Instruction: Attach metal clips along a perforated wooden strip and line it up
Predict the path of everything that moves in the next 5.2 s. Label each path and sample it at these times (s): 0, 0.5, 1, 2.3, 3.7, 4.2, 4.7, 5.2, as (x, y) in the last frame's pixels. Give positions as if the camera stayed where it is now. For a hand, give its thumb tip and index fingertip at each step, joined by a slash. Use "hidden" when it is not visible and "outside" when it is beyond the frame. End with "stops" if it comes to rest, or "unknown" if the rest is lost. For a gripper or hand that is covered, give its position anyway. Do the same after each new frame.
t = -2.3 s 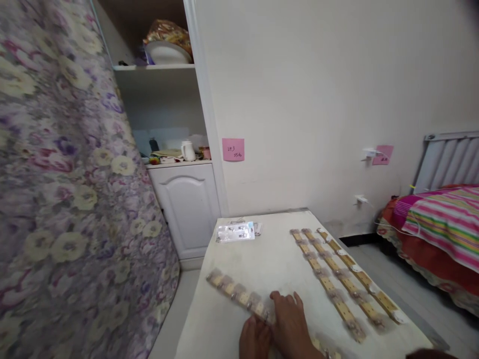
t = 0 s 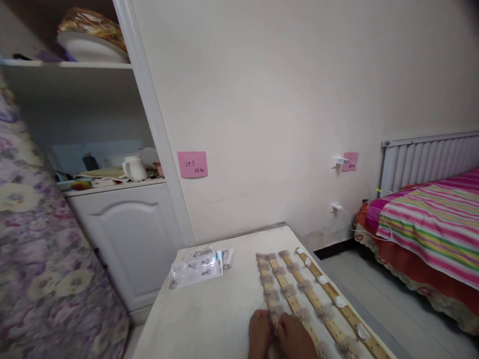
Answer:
perforated wooden strip with metal clips: (275, 310) (274, 314) (273, 315) (280, 331) (290, 345) (286, 343) stops
right hand: (281, 324)/(278, 331) (282, 333)/(279, 342) (281, 328)/(280, 340) (301, 326)/(297, 338) outside outside outside outside

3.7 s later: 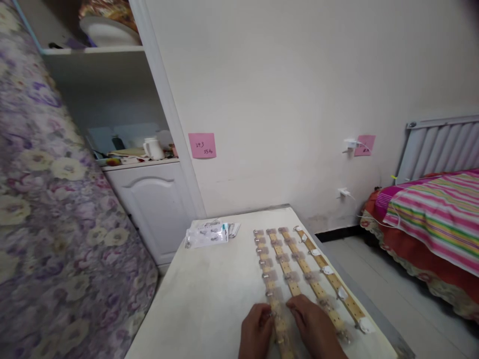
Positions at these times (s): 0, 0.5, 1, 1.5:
right hand: (295, 306)/(288, 311) (285, 325)/(272, 321) stops

